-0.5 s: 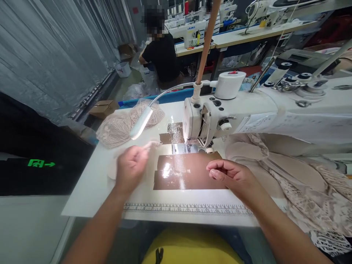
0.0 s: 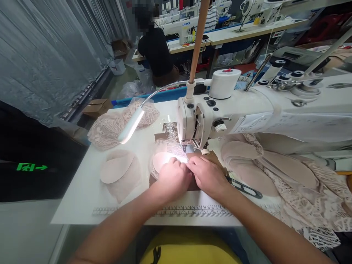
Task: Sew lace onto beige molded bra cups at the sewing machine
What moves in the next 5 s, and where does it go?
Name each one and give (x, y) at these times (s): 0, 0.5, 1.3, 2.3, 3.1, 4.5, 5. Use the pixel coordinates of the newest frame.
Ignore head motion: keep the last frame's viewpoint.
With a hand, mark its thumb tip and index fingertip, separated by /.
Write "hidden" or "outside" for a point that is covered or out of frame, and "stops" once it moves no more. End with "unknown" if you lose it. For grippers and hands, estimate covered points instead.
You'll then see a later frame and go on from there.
beige bra cup with lace: (167, 159) (167, 155) (168, 154) (177, 185) (172, 174) (166, 167) (164, 167)
left hand: (187, 171)/(182, 177) (181, 158)/(186, 155) (177, 155)/(181, 147) (180, 169)/(187, 161) (172, 165)/(183, 154) (180, 178)/(186, 174) (182, 178)/(188, 174)
right hand: (195, 168)/(190, 172) (197, 162)/(186, 157) (200, 164)/(186, 159) (196, 163)/(186, 159) (195, 161)/(186, 160) (202, 184)/(189, 181) (201, 179)/(190, 175)

